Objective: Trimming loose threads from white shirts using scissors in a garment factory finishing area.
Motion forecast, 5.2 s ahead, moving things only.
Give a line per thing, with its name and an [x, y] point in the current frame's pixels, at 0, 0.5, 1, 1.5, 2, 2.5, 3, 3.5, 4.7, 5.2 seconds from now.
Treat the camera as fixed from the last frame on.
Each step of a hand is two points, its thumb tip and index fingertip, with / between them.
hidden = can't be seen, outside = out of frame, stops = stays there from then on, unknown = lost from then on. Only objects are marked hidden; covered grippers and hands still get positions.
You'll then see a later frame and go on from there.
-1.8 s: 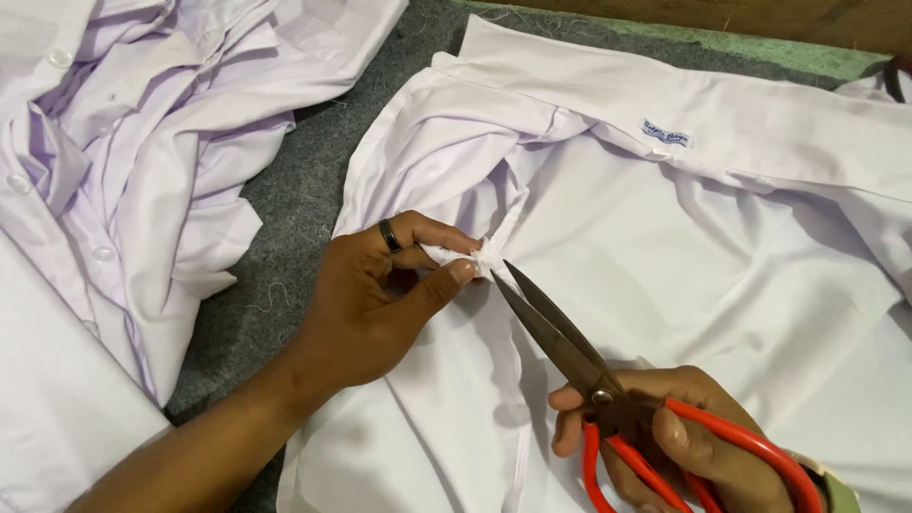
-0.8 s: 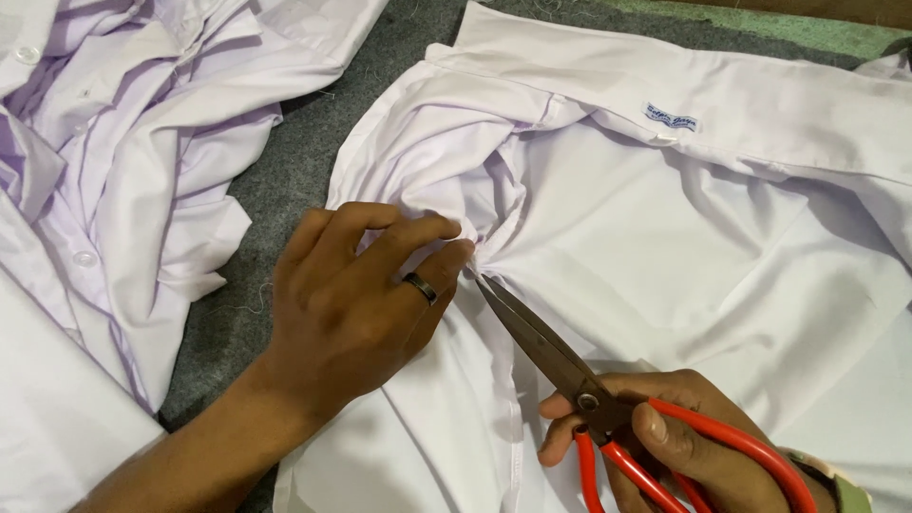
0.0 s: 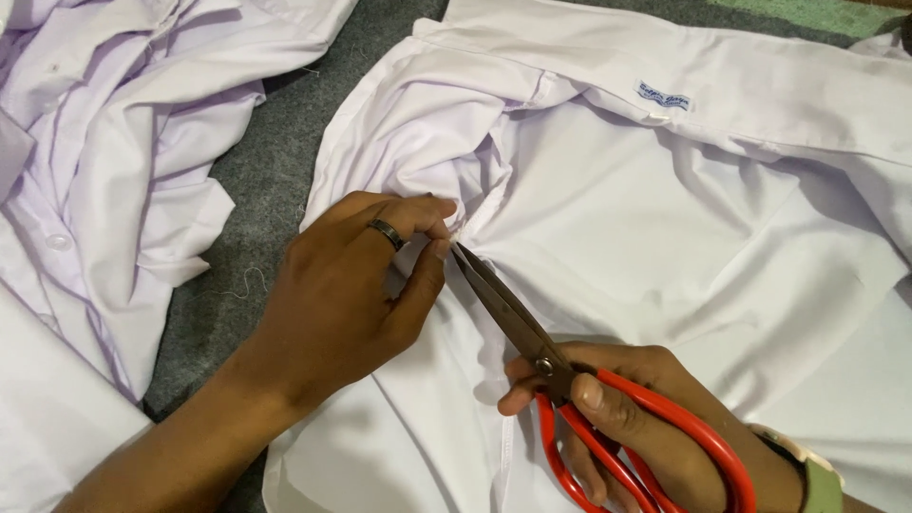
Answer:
red-handled scissors: [559, 379] [543, 357] [539, 349] [538, 347] [539, 348] [538, 345] [551, 363] [556, 365] [568, 359] [561, 350]
left hand: [439, 243]/[444, 231] [441, 240]/[441, 230] [442, 241]/[437, 237] [448, 239]/[448, 240] [443, 235]/[445, 243] [441, 233]/[442, 238] [427, 223]/[432, 220] [445, 233]/[442, 225] [438, 233]/[437, 230] [435, 234]/[438, 222]
right hand: [572, 371]/[499, 403] [556, 347]/[491, 370] [548, 343]/[486, 360] [554, 333]/[481, 357] [561, 333]/[483, 355] [554, 341]/[481, 355] [579, 347]/[484, 373] [584, 351]/[494, 365] [611, 325]/[501, 372] [614, 315]/[494, 362]

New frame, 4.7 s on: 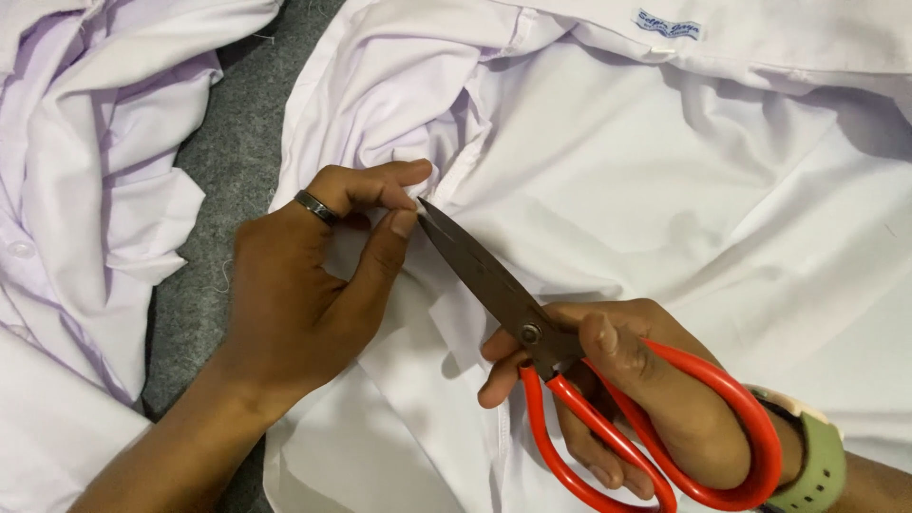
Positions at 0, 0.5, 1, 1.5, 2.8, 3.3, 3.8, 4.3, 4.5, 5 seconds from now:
red-handled scissors: [550, 348] [541, 338] [533, 340] [528, 339] [567, 495] [566, 500] outside [670, 353] [641, 356] [609, 395]
white shirt with blue collar label: [620, 214] [622, 210] [621, 208] [619, 205] [664, 256] [664, 256] [605, 268] [570, 250] [543, 257] [606, 239]
left hand: [402, 213]/[402, 209] [400, 215]/[403, 201] [400, 213]/[403, 214] [405, 222]/[407, 217] outside outside [387, 203]/[420, 153] [399, 223]/[427, 222] [361, 198]/[406, 189] [369, 181]/[393, 165]
right hand: [592, 310]/[482, 361] [594, 300]/[473, 352] [576, 311]/[464, 366] [571, 316]/[467, 358] outside/[486, 504] outside/[483, 501] outside [792, 354]/[589, 350] [736, 347]/[566, 352] [677, 409]/[545, 388]

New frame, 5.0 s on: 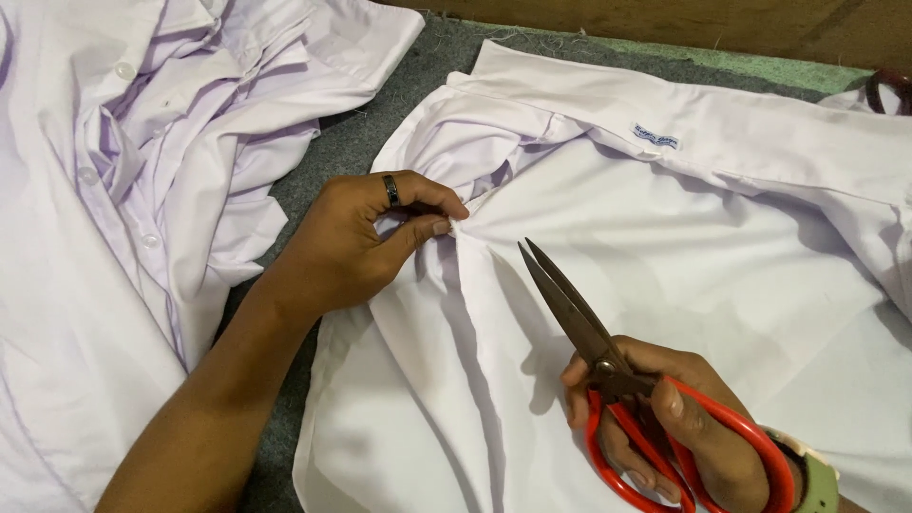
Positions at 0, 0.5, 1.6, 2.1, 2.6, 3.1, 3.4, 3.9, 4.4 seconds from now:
red-handled scissors: [616, 385] [614, 387] [626, 372] [627, 370] [628, 367] [628, 366] [628, 367] [631, 367] [641, 360]
white shirt with blue collar label: [613, 285] [616, 285] [630, 282] [619, 282] [618, 282] [622, 280] [620, 280] [623, 288] [569, 302]
left hand: [441, 223]/[462, 214] [458, 246]/[469, 198] [447, 229]/[481, 203] [485, 271]/[500, 223] [485, 264]/[488, 255] [468, 255]/[491, 250] [460, 244]/[478, 233] [405, 213]/[449, 216] [420, 235]/[338, 135]
right hand: [663, 381]/[564, 390] [659, 395]/[561, 394] [682, 364]/[569, 382] [691, 340]/[569, 381] [693, 345]/[572, 375] [692, 343]/[572, 374] [691, 348]/[571, 376] [690, 361]/[580, 388] [693, 364]/[589, 357]

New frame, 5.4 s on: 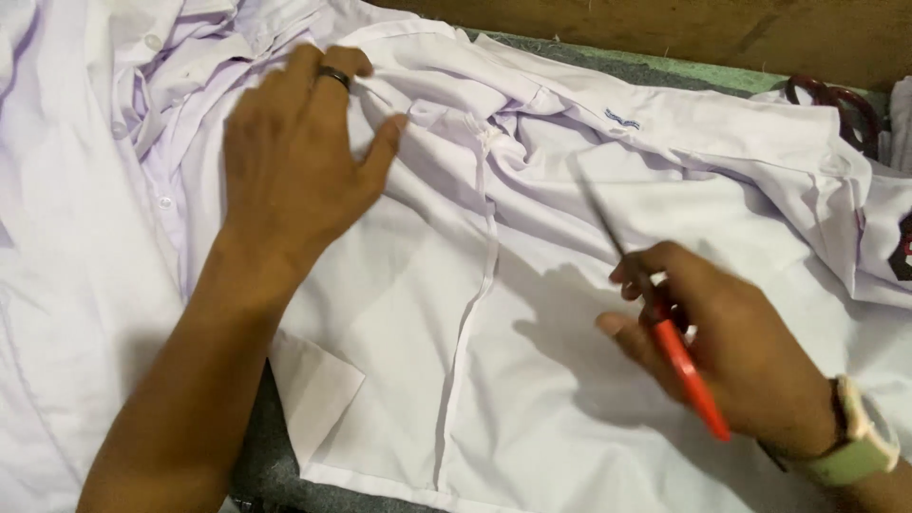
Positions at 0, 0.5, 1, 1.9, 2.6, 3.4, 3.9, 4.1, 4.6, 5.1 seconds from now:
red-handled scissors: [656, 311] [600, 337] [635, 319] [634, 325] [632, 323] [632, 319] [634, 322] [635, 319] [676, 325] [809, 298]
white shirt with blue collar label: [556, 271] [572, 273] [579, 242] [589, 250] stops
left hand: [395, 117]/[357, 78] [403, 275]/[420, 182] [470, 344]/[475, 318] [478, 396]/[465, 299] [472, 470]/[473, 331] [446, 494]/[495, 324] [466, 466]/[493, 323] [488, 453]/[494, 319] [470, 321]/[497, 250] [512, 332]/[530, 264]
right hand: [611, 321]/[625, 291] [578, 365]/[598, 319] [602, 350]/[626, 300] [607, 357]/[627, 301] [601, 362]/[626, 296] [602, 362]/[627, 299] [601, 361]/[627, 299] [603, 362]/[625, 298] [629, 357]/[662, 305] [732, 324]/[802, 279]

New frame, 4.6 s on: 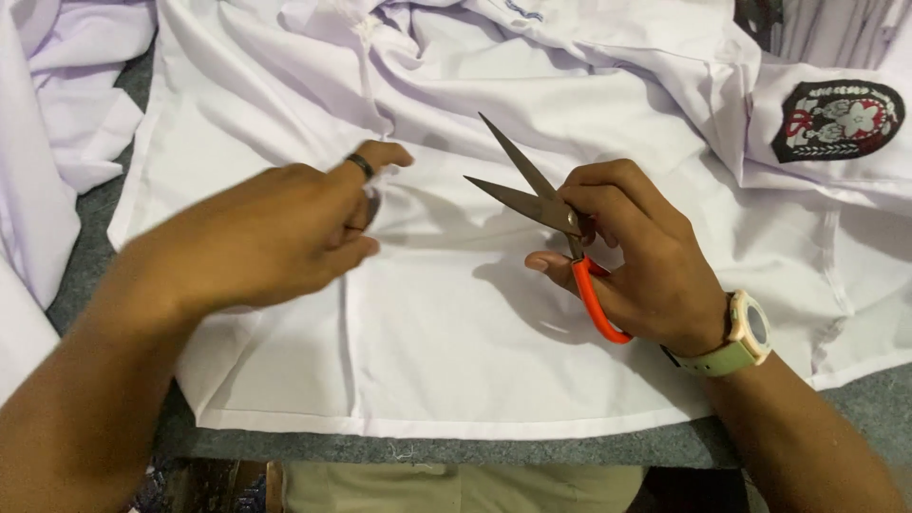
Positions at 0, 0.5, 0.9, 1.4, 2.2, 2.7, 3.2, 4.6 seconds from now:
red-handled scissors: [574, 224] [692, 181] [694, 167] [666, 177] [621, 229] [616, 240] [618, 239] [789, 128]
white shirt with blue collar label: [456, 200] [456, 200] [466, 188] [446, 182] [444, 183] [444, 191] [450, 190] [470, 183]
left hand: [369, 245]/[395, 168] [415, 252]/[425, 176] [401, 296]/[393, 302] [285, 224]/[316, 196] [511, 340]/[531, 322] [520, 347]/[525, 341] [525, 326]/[483, 335] [503, 342]/[505, 347]
right hand: [533, 262]/[560, 205] [626, 217]/[686, 163] [632, 203]/[693, 149] [619, 218]/[665, 155] [607, 260]/[614, 205] [635, 270]/[604, 212] [639, 263]/[604, 210] [720, 147]/[786, 109]

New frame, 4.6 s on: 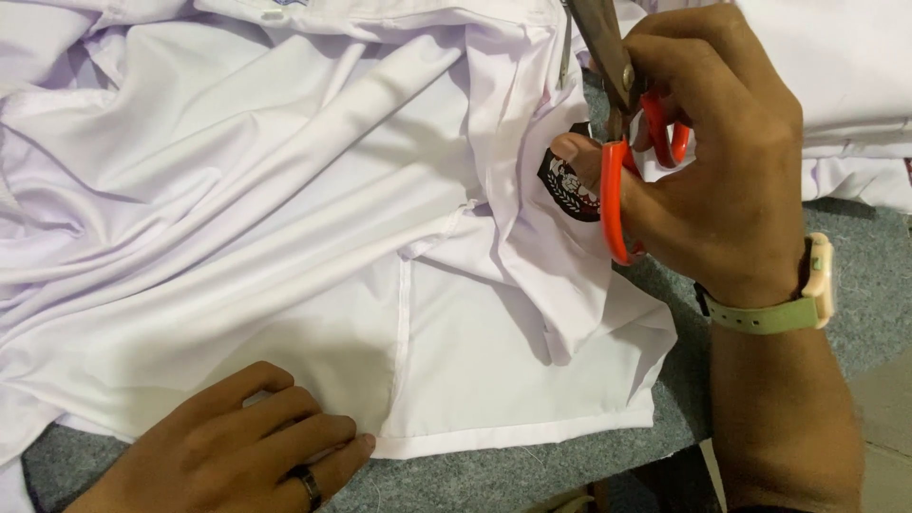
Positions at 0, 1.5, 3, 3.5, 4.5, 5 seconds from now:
red-handled scissors: [624, 97] [611, 103] [772, 73] [538, 91] outside outside
white shirt with blue collar label: [328, 214] [284, 247] [398, 268] [381, 293] [258, 291] [383, 257]
left hand: [360, 437]/[360, 448] [381, 491]/[397, 486] [600, 405]/[640, 377] outside [261, 385]/[283, 286] outside/[375, 450]
right hand: [551, 138]/[615, 71] [552, 147]/[615, 80] [670, 106]/[735, 46] [502, 191]/[518, 60] [428, 87]/[405, 113] [457, 206]/[428, 182]

